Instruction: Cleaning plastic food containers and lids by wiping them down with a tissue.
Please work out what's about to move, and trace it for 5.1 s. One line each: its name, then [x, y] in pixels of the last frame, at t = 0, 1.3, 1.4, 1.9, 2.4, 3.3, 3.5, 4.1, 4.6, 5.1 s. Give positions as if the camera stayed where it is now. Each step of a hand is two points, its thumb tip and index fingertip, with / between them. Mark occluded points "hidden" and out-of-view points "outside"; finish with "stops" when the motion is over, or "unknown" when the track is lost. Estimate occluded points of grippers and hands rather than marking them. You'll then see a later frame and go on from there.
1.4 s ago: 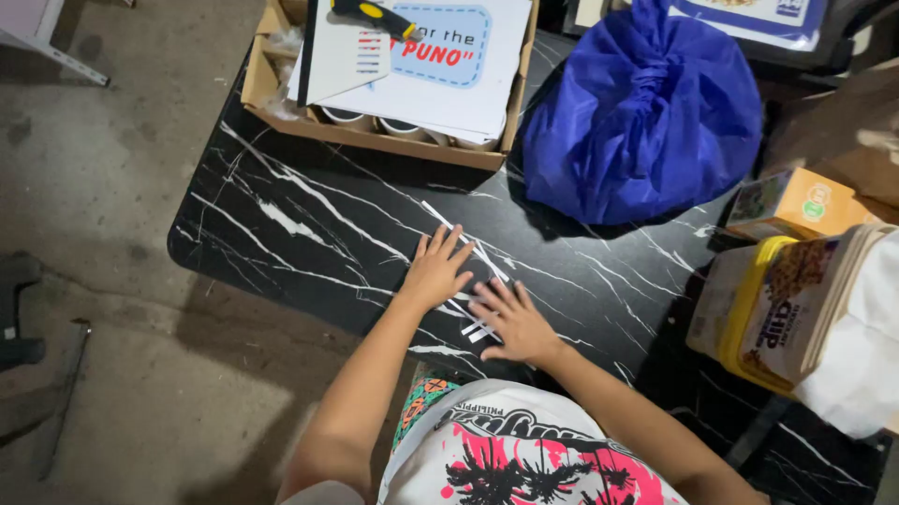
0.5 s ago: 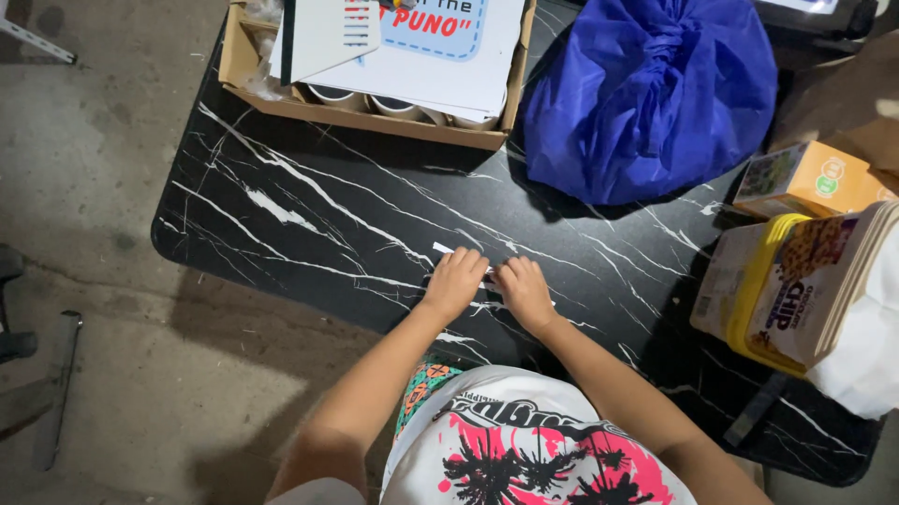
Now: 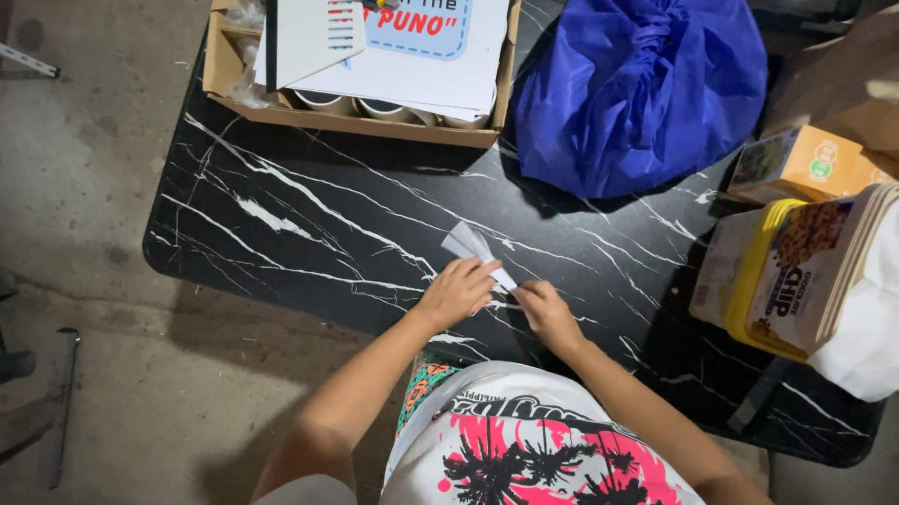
white paper strips: [485, 261] [488, 271] [524, 248] [769, 199] outside hidden hidden hidden hidden hidden
beige plastic cookie tub: [809, 275] [809, 275] [809, 275] hidden hidden hidden hidden hidden [580, 235] [626, 229]
beige square lid: [864, 269] [864, 269] [864, 269] [864, 269] [842, 282] [699, 184] [675, 126] [639, 242] [603, 255] [658, 239]
white tissue: [868, 320] [868, 320] [868, 320] [868, 320] [868, 320] [750, 185] [717, 140] [723, 230] [696, 288] hidden
left hand: [490, 298]/[493, 281] [470, 268]/[472, 268] [515, 246]/[523, 244] [757, 236]/[771, 214] outside [739, 154]/[730, 114] [704, 120]/[690, 74] [622, 240]/[611, 198] [605, 242]/[587, 211] [646, 233]/[645, 209]
right hand: [521, 303]/[516, 290] [516, 310]/[525, 264] [540, 288]/[543, 240] [855, 202]/[812, 187] outside outside outside [696, 303]/[741, 226] [736, 287]/[728, 279] [661, 259]/[683, 262]

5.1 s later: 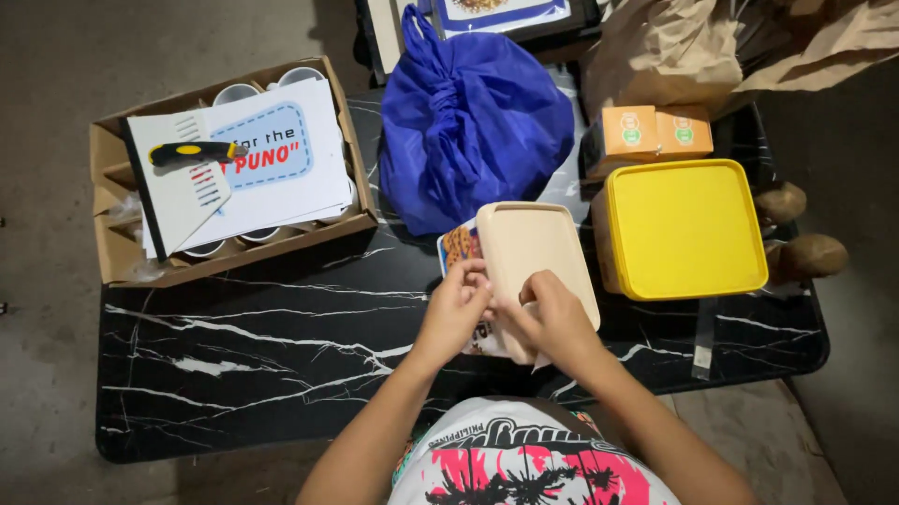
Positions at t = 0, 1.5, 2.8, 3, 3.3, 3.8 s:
beige plastic cookie tub: [478, 288] [473, 321] [474, 301] [452, 306] [451, 298] [447, 262]
beige square lid: [538, 274] [527, 324] [669, 258] stops
white tissue: hidden [549, 299] [776, 227] [676, 184] [445, 265] hidden
left hand: [491, 286]/[488, 265] [426, 283]/[417, 276] [399, 279]/[400, 276] [383, 279]/[380, 286] [374, 277]/[372, 280] [352, 265]/[356, 263]
right hand: [505, 305]/[528, 299] [533, 267]/[521, 251] [807, 176]/[807, 182] [731, 196]/[729, 184] [462, 262]/[467, 250] [398, 289]/[373, 259]

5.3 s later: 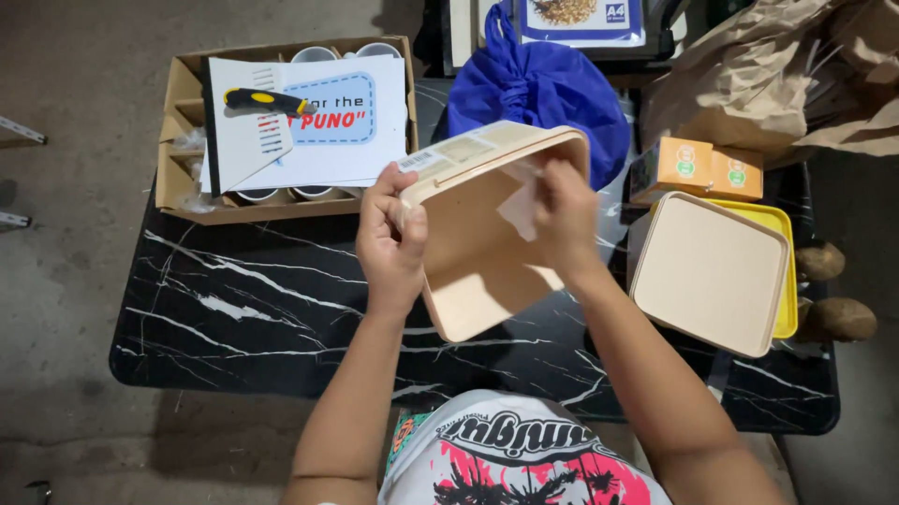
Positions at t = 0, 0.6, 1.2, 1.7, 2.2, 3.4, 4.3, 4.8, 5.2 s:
beige plastic cookie tub: [492, 227] [495, 238] [517, 257] [504, 229] [525, 225] [525, 203] [680, 109] [809, 136] outside
white tissue: [523, 201] [532, 210] [513, 231] [497, 247] hidden hidden [600, 222] [767, 265] outside
left hand: [422, 209]/[398, 171] [426, 197]/[411, 173] [462, 214]/[447, 228] [443, 211]/[426, 224] [447, 210]/[430, 223] [433, 202]/[412, 210] [576, 134]/[551, 150] [665, 192]/[644, 180] outside
right hand: [529, 180]/[532, 174] [559, 179]/[555, 172] [512, 220]/[511, 198] [507, 248]/[498, 234] [452, 255]/[439, 241] [448, 245]/[440, 243] [604, 270]/[599, 243] [761, 319]/[771, 303] unknown

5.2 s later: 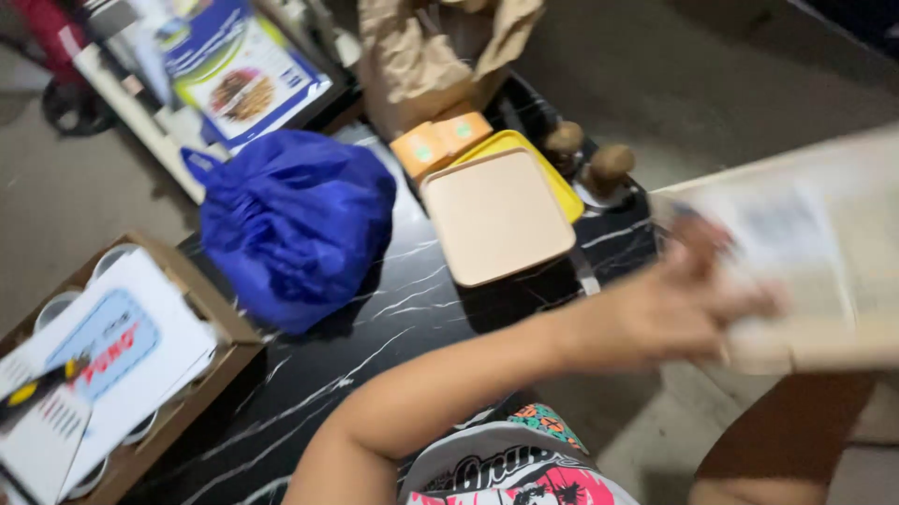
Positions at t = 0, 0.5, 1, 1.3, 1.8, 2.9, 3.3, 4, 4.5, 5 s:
beige plastic cookie tub: [794, 252] outside outside [758, 170] [563, 143] [329, 303] [309, 314] [327, 344] [325, 321] [291, 326]
white tissue: [712, 306] outside outside [766, 213] hidden hidden [321, 377] [361, 315] [330, 348] [296, 385]
left hand: [702, 350]/[709, 337] [811, 366]/[823, 355] [791, 321]/[777, 287] [655, 288]/[641, 258] [489, 295]/[458, 273] [257, 356]/[253, 360] [202, 361]/[207, 361] [234, 369]/[242, 370] [228, 376]/[235, 365] [187, 391]/[198, 383]

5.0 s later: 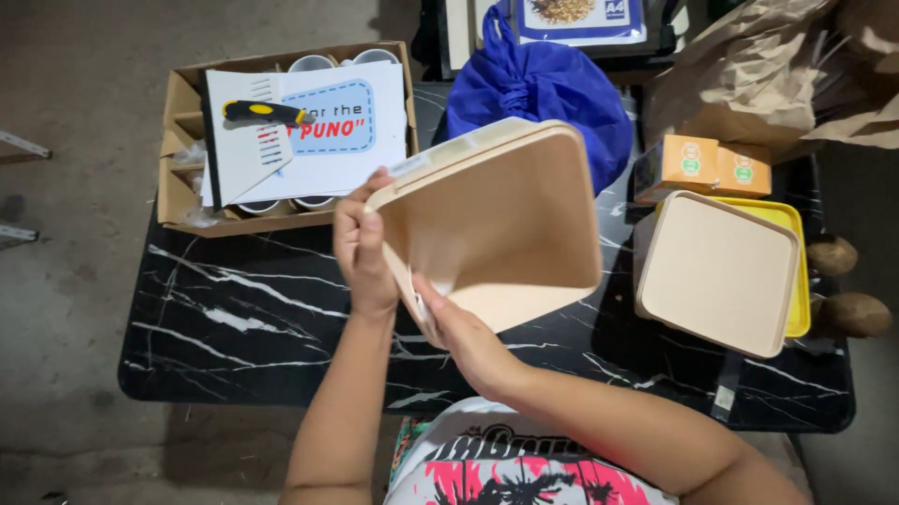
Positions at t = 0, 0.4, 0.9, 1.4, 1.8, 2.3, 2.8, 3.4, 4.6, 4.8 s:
beige plastic cookie tub: [485, 229] [485, 228] [473, 215] [477, 214] [479, 214] [475, 220] [483, 208] [488, 161] [487, 176] [468, 170]
white tissue: [433, 274] [428, 282] [441, 263] [497, 300] [483, 304] [464, 309] hidden hidden [610, 292] [591, 256]
left hand: [381, 217]/[384, 216] [380, 211]/[386, 203] [403, 229]/[411, 216] [383, 222]/[383, 195] [413, 221]/[418, 210] [429, 222]/[430, 233] [426, 213]/[428, 224] [396, 220]/[409, 213] [395, 234]/[403, 217] [405, 248]/[412, 230]
right hand: [442, 291]/[415, 277] [441, 314]/[420, 284] [441, 281]/[441, 271] [495, 284]/[488, 268] [455, 283]/[462, 274] [458, 288]/[452, 264] [467, 292]/[460, 275] [482, 297]/[476, 288] [585, 266]/[582, 249] [601, 228]/[588, 201]

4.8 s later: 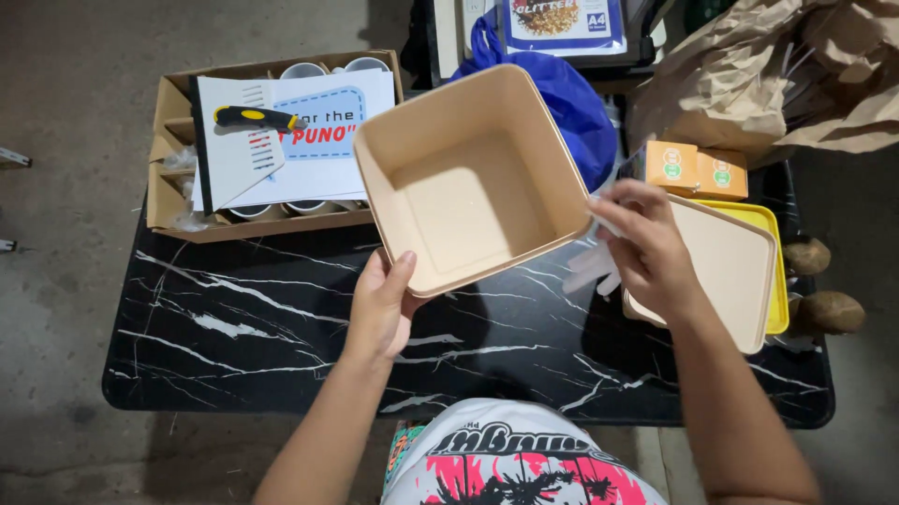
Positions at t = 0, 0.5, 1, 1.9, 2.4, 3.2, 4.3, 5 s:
beige plastic cookie tub: [473, 180] [458, 154] [464, 154] [465, 154] [467, 154] [472, 164] [476, 297] [484, 299]
white tissue: [594, 262] [581, 252] [580, 243] [543, 246] [529, 255] [501, 356] [539, 251] [583, 249]
left hand: [412, 255]/[417, 238] [406, 247]/[395, 213] [410, 247]/[400, 214] [415, 249]/[401, 214] [420, 250]/[400, 215] [419, 257]/[403, 223] [456, 314]/[428, 275] [433, 287]/[420, 258]
right hand: [604, 235]/[591, 209] [579, 238]/[579, 226] [590, 230]/[591, 224] [565, 251]/[551, 244] [546, 263]/[530, 255] [517, 330]/[502, 314] [533, 276]/[536, 258] [616, 233]/[607, 211]

